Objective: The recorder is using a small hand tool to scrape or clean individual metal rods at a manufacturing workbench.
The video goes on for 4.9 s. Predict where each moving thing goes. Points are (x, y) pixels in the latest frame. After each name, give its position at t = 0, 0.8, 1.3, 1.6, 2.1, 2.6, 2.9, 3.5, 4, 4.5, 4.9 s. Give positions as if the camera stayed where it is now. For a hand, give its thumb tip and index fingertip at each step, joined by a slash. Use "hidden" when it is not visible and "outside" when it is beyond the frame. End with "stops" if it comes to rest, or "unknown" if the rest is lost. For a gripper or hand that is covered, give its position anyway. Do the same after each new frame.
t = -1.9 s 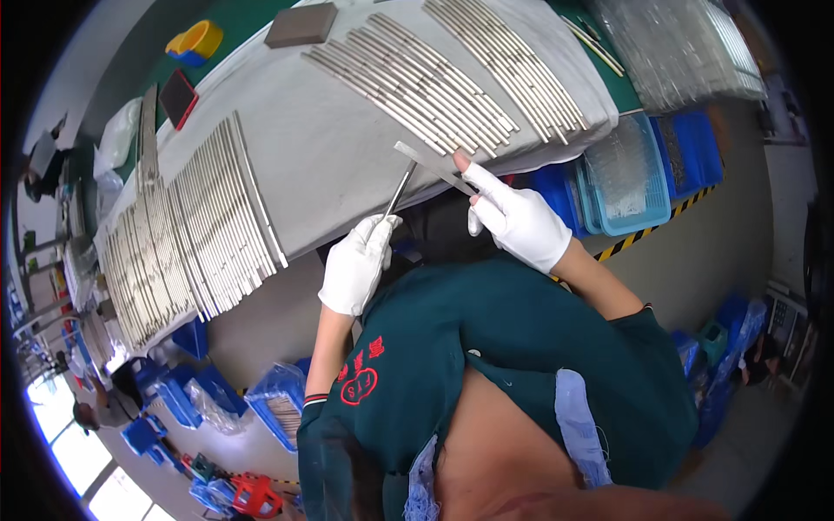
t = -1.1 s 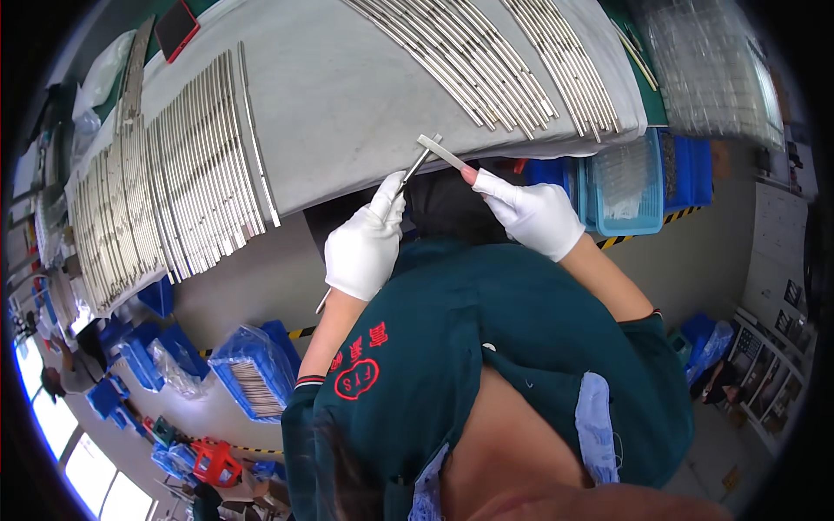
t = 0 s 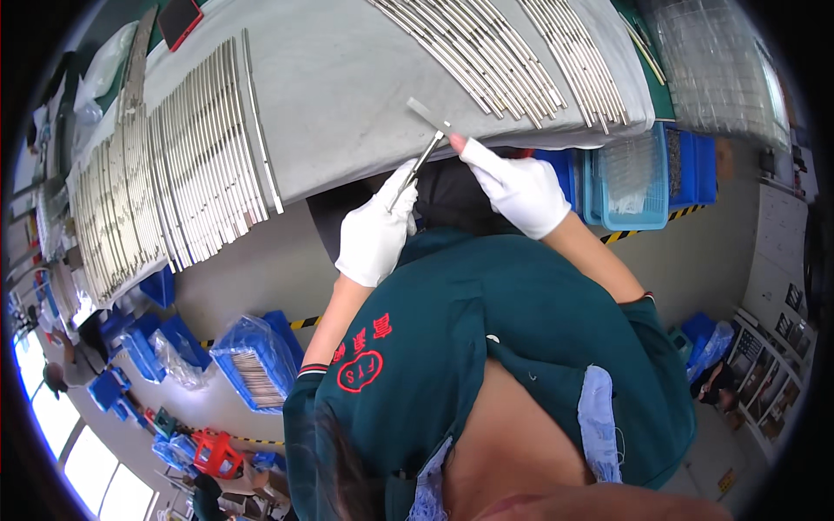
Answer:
flat metal hand file: (440, 125) (451, 118) (655, 97) (621, 96) (683, 138) (469, 128) (454, 131) (436, 147) (426, 125) (441, 155) (431, 121)
steel rod: (394, 203) (393, 205) (405, 98) (395, 78) (423, 58) stops
steel rod: hidden hidden hidden (579, 42) (607, 83) (381, 194) (388, 215) (381, 209) (378, 215) (382, 213) (380, 206)
left hand: (410, 192)/(409, 169) (411, 195)/(409, 166) (423, 118)/(453, 101) (404, 98)/(426, 68) (448, 107)/(462, 53) (407, 182)/(412, 192) (392, 189)/(410, 201) (394, 206)/(392, 172) (399, 203)/(395, 169) (400, 202)/(398, 176) (397, 199)/(394, 170)
right hand: (484, 170)/(459, 145) (484, 163)/(468, 134) (635, 112)/(636, 109) (616, 115)/(613, 134) (649, 156)/(636, 153) (502, 163)/(483, 127) (491, 171)/(467, 144) (473, 178)/(447, 154) (470, 170)/(447, 142) (472, 179)/(452, 155) (464, 173)/(447, 140)

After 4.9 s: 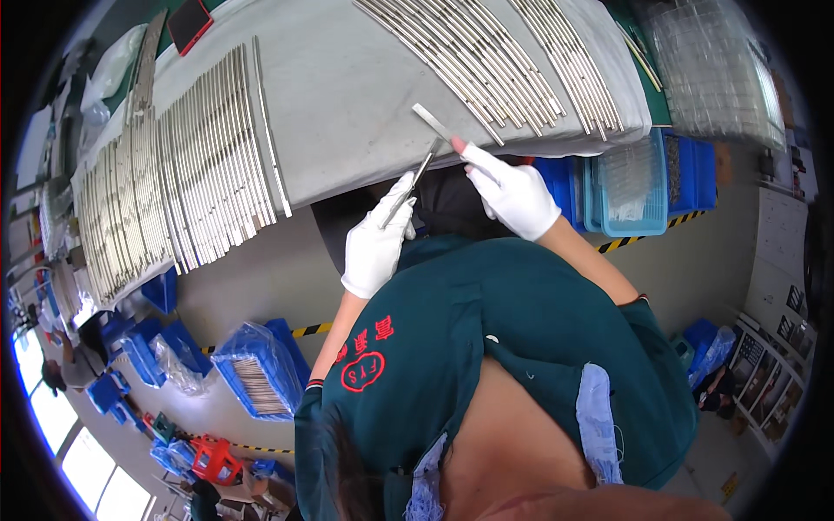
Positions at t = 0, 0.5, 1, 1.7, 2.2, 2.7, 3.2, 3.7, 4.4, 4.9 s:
flat metal hand file: (443, 132) (625, 104) (618, 103) (652, 116) (726, 181) (455, 145) (442, 160) (420, 138) (424, 144) (434, 148)
steel rod: (392, 214) (416, 205) (412, 91) (430, 75) stops
steel rod: hidden hidden (579, 54) (586, 41) (528, 85) (395, 223) (386, 223) stops
left hand: (409, 206)/(406, 179) (423, 217)/(437, 172) (411, 112)/(433, 80) (437, 118)/(448, 86) (494, 139)/(529, 95) (401, 203)/(422, 205) (396, 207)/(399, 182) stops
right hand: (474, 181)/(458, 150) (609, 129)/(598, 119) (612, 123)/(612, 115) (633, 111)/(621, 97) (675, 222)/(671, 208) (499, 181)/(477, 129) (483, 190)/(461, 167) (466, 178)/(442, 155) (467, 181)/(444, 160) (468, 187)/(447, 161)

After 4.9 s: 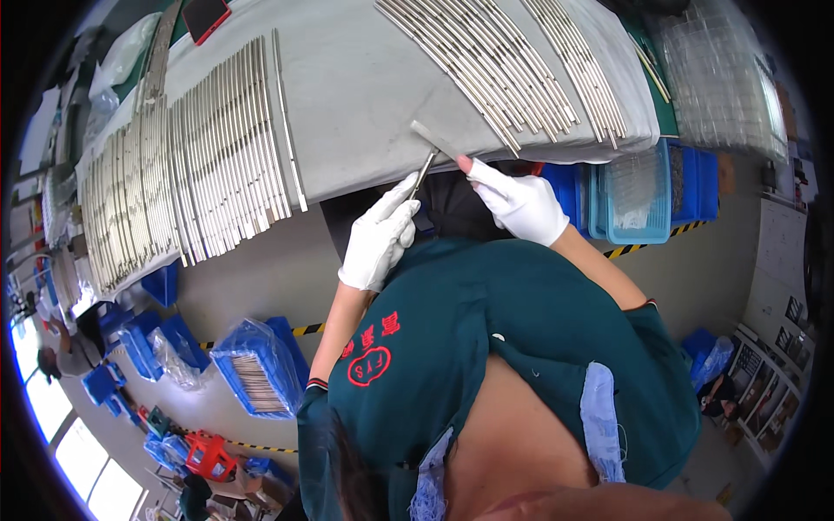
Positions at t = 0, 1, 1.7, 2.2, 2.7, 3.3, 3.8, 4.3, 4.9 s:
flat metal hand file: (447, 148) (670, 127) (621, 110) (631, 106) (651, 113) (716, 143) (476, 145) (451, 161) (451, 162)
steel rod: (397, 219) (439, 110) (450, 73) stops
steel rod: hidden hidden (596, 59) (596, 59) (611, 61) (549, 105) (391, 207) (386, 219) (391, 225)
left hand: (413, 205)/(412, 179) (433, 122)/(466, 107) (435, 98)/(454, 71) (440, 96)/(454, 70) (443, 96)/(454, 71) (514, 160)/(555, 99) (402, 197)/(408, 193) (399, 205)/(397, 177) (407, 209)/(404, 181)
right hand: (478, 188)/(459, 162) (659, 138)/(649, 137) (614, 133)/(611, 130) (624, 126)/(622, 125) (644, 135)/(639, 138) (664, 191)/(659, 170) (509, 181)/(488, 142) (488, 192)/(466, 168) (485, 190)/(464, 167)

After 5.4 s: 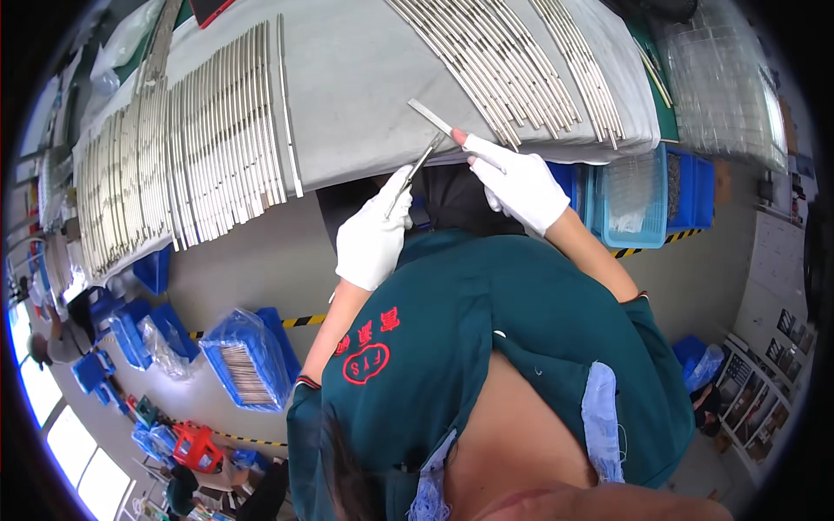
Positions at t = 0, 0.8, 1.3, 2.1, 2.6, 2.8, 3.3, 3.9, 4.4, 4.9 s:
flat metal hand file: (442, 125) (450, 151) (439, 119) (453, 146) (442, 120) (514, 113) (622, 130) (604, 91) (585, 58) (597, 77)
steel rod: (390, 212) (396, 211) (395, 211) (400, 219) (399, 214) (398, 217) (544, 83) (532, 45) hidden hidden
small bunch of steel rods: (584, 66) (584, 66) (584, 66) (584, 66) (584, 66) (584, 66) (584, 66) (587, 55) (598, 43) (599, 52)
left hand: (406, 199)/(406, 173) (412, 198)/(416, 181) (414, 197)/(414, 178) (418, 200)/(416, 179) (418, 198)/(416, 176) (417, 207)/(419, 185) (534, 95)/(554, 93) (526, 78)/(541, 76) (494, 54)/(516, 37) (432, 63)/(427, 26)
right hand: (477, 170)/(461, 140) (475, 180)/(457, 154) (470, 176)/(457, 135) (484, 183)/(462, 152) (478, 166)/(461, 132) (528, 162)/(520, 127) (614, 132)/(622, 125) (577, 91)/(592, 73) (611, 76)/(614, 70) (623, 97)/(631, 91)

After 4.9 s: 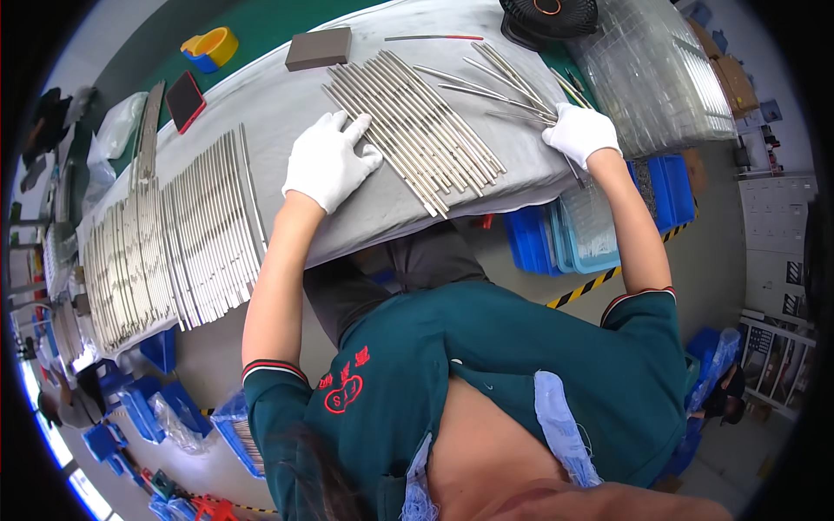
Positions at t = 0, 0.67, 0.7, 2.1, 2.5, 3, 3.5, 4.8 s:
flat metal hand file: (526, 120) (525, 112) (525, 113) (299, 117) (415, 113) (430, 101) (433, 161) (412, 225)
small bunch of steel rods: (519, 96) (520, 100) (521, 101) (267, 149) (279, 145) (312, 152) stops
large batch of steel rods: (417, 128) (450, 115) (450, 116) (463, 127) stops
steel rod: hidden hidden hidden hidden hidden hidden (267, 57) (374, 289)
left hand: (372, 150)/(364, 116) (408, 129)/(405, 101) (408, 129)/(405, 101) (302, 185)/(278, 160) (286, 130)/(299, 115) (291, 126)/(297, 120) (292, 68)/(292, 55) (385, 246)/(400, 246)
right hand: (553, 131)/(562, 121) (540, 133)/(555, 126) (541, 133)/(555, 127) (317, 122)/(341, 115) (433, 133)/(430, 107) (447, 122)/(451, 96) (469, 211)/(454, 190) (453, 247)/(427, 230)

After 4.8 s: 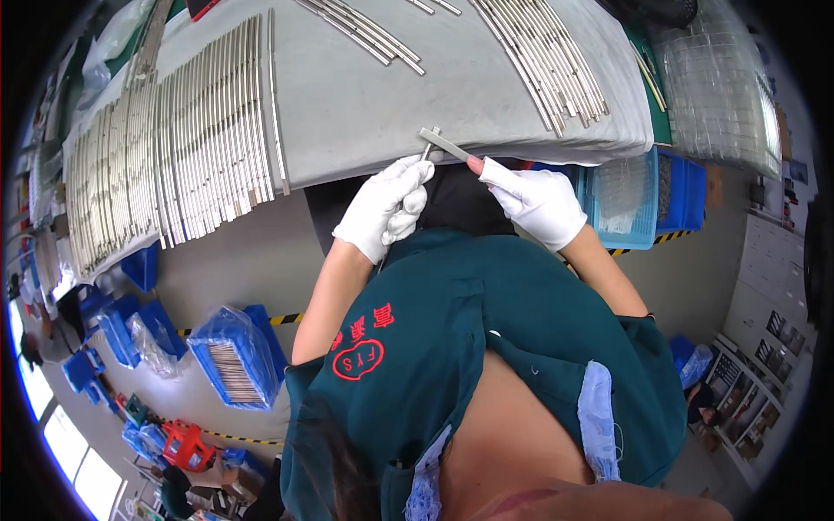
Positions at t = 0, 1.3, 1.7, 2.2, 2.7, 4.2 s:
flat metal hand file: (455, 150) (439, 145) (431, 127) (454, 149) (436, 120) (616, 34)
steel rod: (399, 215) (398, 211) (396, 211) (398, 212) (396, 208) (593, 54)
left hand: (422, 167)/(436, 171) (421, 168)/(432, 173) (419, 168)/(431, 173) (422, 168)/(433, 173) (422, 166)/(433, 169) (405, 6)/(414, 8)
right hand: (494, 185)/(472, 159) (480, 181)/(456, 158) (474, 173)/(452, 148) (484, 180)/(464, 153) (474, 170)/(457, 138) (607, 57)/(605, 50)

